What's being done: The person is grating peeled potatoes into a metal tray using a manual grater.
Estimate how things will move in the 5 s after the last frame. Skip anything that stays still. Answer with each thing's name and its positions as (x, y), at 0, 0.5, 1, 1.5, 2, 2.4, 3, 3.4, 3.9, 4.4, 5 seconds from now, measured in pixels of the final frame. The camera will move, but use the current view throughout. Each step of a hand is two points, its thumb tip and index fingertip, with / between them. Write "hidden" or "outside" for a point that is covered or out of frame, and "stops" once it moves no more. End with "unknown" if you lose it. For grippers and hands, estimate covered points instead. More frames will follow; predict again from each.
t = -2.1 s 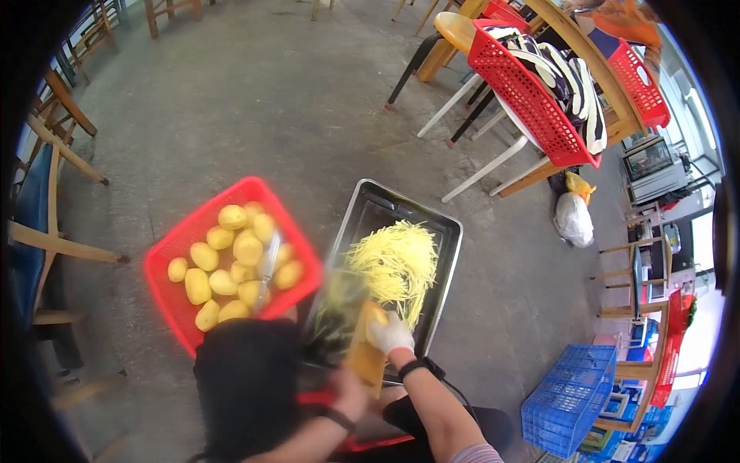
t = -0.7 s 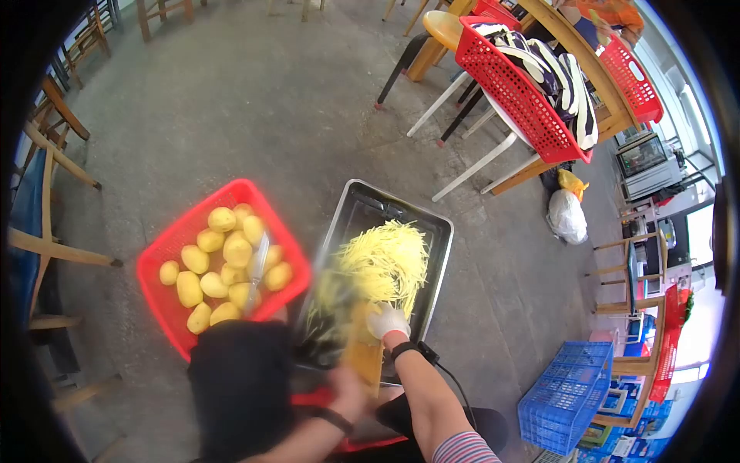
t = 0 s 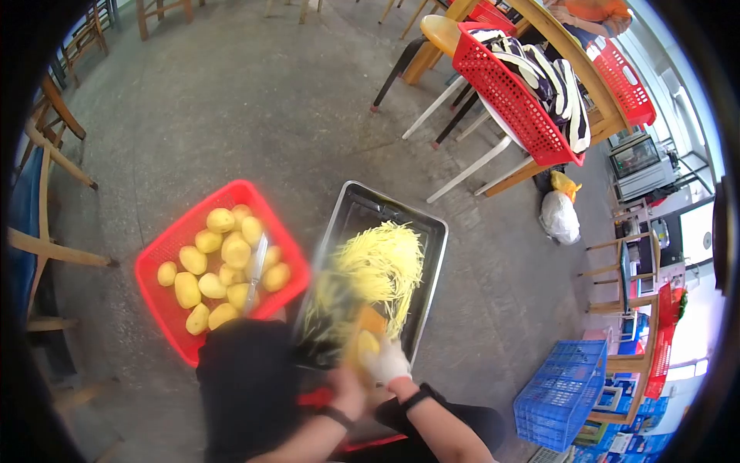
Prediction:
large peeled potato: (369, 347) (368, 364) (379, 330) (373, 340) (371, 342) (377, 367) (372, 362) (377, 315) (373, 340) (378, 319) (371, 370)
right hand: (367, 348)/(381, 334) (369, 372)/(380, 351) (383, 324)/(388, 315) (369, 346)/(384, 325) (371, 337)/(383, 327) (378, 366)/(387, 347) (376, 360)/(380, 343) (375, 312)/(383, 305) (372, 334)/(381, 322) (377, 313)/(385, 308) (371, 369)/(381, 353)

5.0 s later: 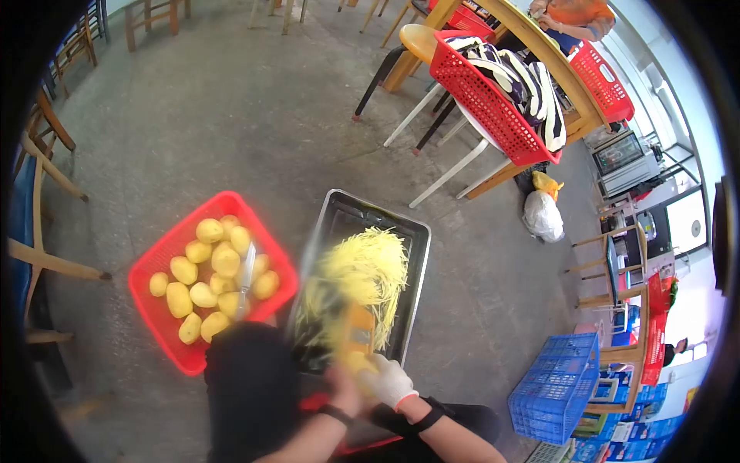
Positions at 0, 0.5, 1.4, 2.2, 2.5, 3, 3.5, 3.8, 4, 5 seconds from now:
wooden grater: (355, 347) (355, 347) (347, 394) (383, 294) (388, 313) (356, 275) (356, 282) (355, 337) (346, 347) (339, 357)
large peeled potato: (362, 370) (364, 315) (438, 345) (482, 355) (487, 365) (481, 361) (481, 358) (453, 353) (427, 356) (350, 372)
left hand: (345, 352)/(350, 354) (339, 355)/(344, 356) (330, 391)/(341, 389) (376, 289)/(376, 286) (395, 293)/(399, 288) (327, 264)/(337, 264) (341, 266)/(347, 271) (338, 332)/(344, 329) (336, 359)/(339, 354) (326, 367)/(336, 370)
right hand: (362, 369)/(371, 353) (361, 312)/(371, 307) (465, 339)/(447, 325) (508, 356)/(491, 334) (513, 363)/(496, 344) (505, 362)/(487, 340) (505, 356)/(487, 341) (473, 352)/(455, 334) (441, 352)/(429, 333) (354, 383)/(368, 357)

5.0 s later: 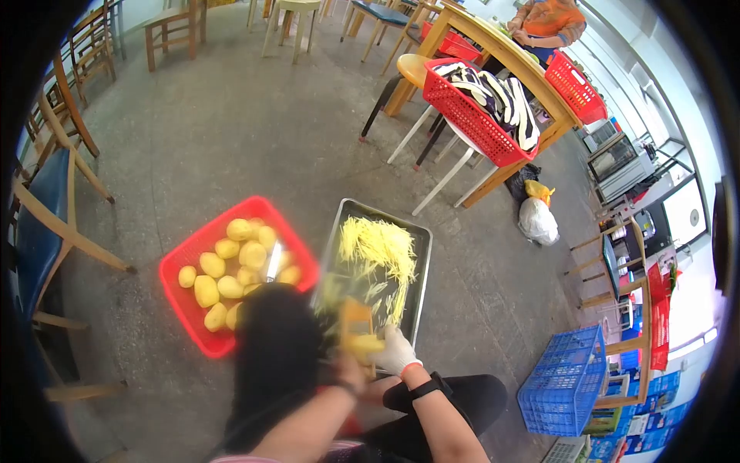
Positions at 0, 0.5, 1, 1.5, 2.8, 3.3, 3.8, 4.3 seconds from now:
wooden grater: (355, 333) (357, 329) (359, 330) (358, 330) (367, 330) stops
large peeled potato: (365, 344) (366, 351) (369, 319) (365, 323) (374, 308) (376, 305) (378, 335) (372, 329)
left hand: (344, 342)/(352, 348) (345, 339)/(351, 350) (343, 338)/(351, 340) (341, 343)/(348, 343) (350, 340)/(358, 338) (350, 335)/(357, 337) (352, 338)/(359, 339) (350, 332)/(355, 332)
right hand: (369, 353)/(381, 330) (368, 364)/(368, 333) (366, 320)/(379, 308) (361, 324)/(376, 311) (370, 306)/(381, 297) (373, 304)/(384, 294) (380, 328)/(386, 312) (371, 326)/(382, 318)

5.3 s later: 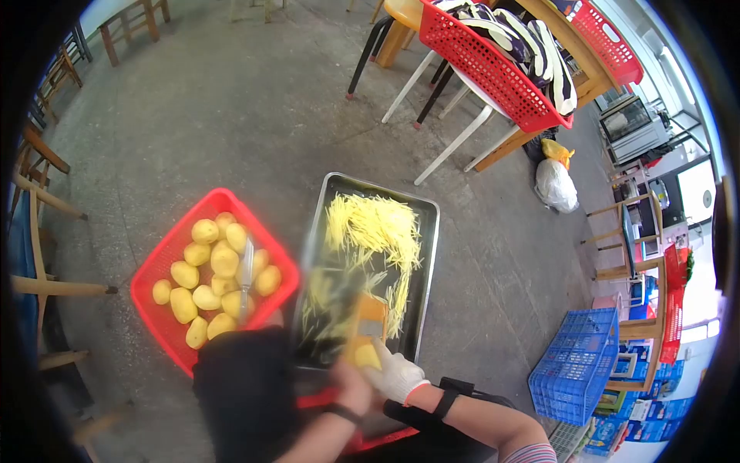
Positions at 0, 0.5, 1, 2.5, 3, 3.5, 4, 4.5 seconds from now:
large peeled potato: (368, 358) (376, 317) (377, 313) (383, 338) (377, 351) (375, 326) (376, 314) (379, 311)
left hand: (347, 350)/(354, 347) (350, 349)/(353, 355) stops
right hand: (368, 365)/(379, 341) (375, 315)/(388, 300) (376, 309)/(392, 295) (388, 330)/(385, 326) (377, 352)/(393, 328) (373, 326)/(384, 316) (372, 314)/(382, 304) (377, 307)/(391, 301)

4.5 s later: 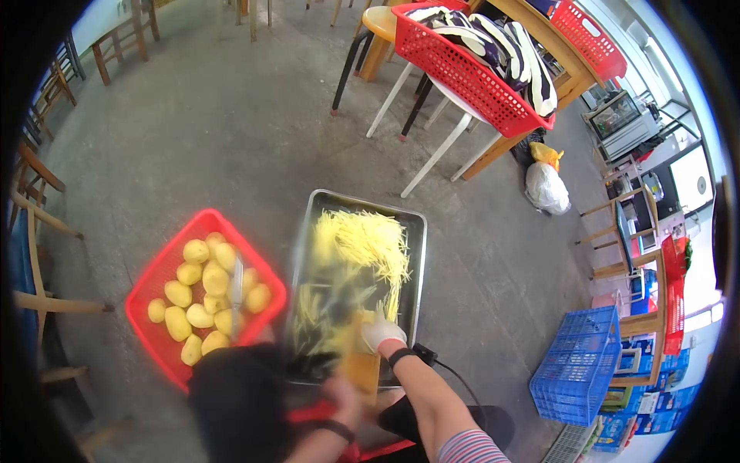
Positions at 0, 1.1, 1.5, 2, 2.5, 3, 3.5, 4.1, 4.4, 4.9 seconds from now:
large peeled potato: (369, 325) (372, 336) (368, 373) (366, 363) (365, 353) (367, 335) (373, 325) (370, 327) (364, 366) (369, 330)
right hand: (366, 321)/(380, 315) (366, 339)/(375, 320) (368, 382)/(379, 356) (367, 366)/(377, 343) (365, 356)/(378, 336) (362, 344)/(367, 324) (369, 323)/(380, 309) (369, 324)/(381, 311) (365, 367)/(375, 346) (366, 330)/(378, 313)

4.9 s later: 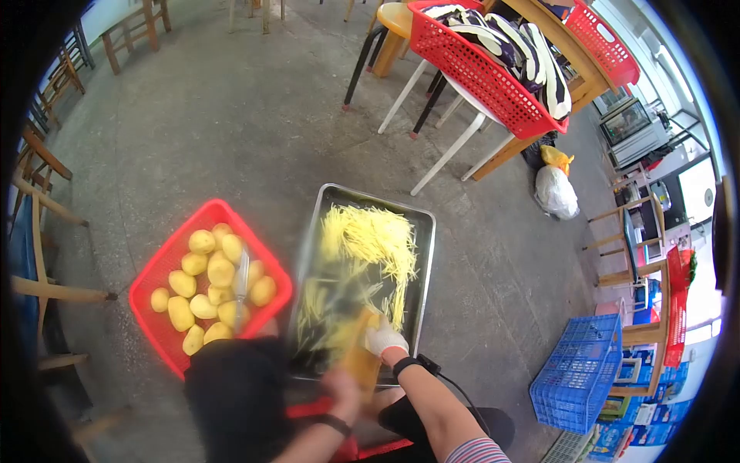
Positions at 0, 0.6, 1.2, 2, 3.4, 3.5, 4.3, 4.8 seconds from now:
wooden grater: (363, 352) (376, 384) (358, 409) (365, 299) (349, 352) (349, 350) stops
large peeled potato: (373, 328) (431, 340) (463, 354) (481, 353) (359, 372) (356, 366) (362, 320) (360, 332)
left hand: (337, 362)/(344, 370) (351, 393)/(370, 401) (338, 411)/(345, 416) (345, 306)/(347, 307) (334, 364)/(345, 377) (332, 363)/(344, 374) (329, 369)/(335, 369) (332, 370)/(336, 374)
right hand: (371, 327)/(384, 311) (440, 331)/(436, 316) (490, 342)/(462, 337) (511, 342)/(487, 326) (359, 381)/(367, 354) (358, 373)/(364, 351) (359, 317)/(366, 306) (358, 328)/(364, 317)

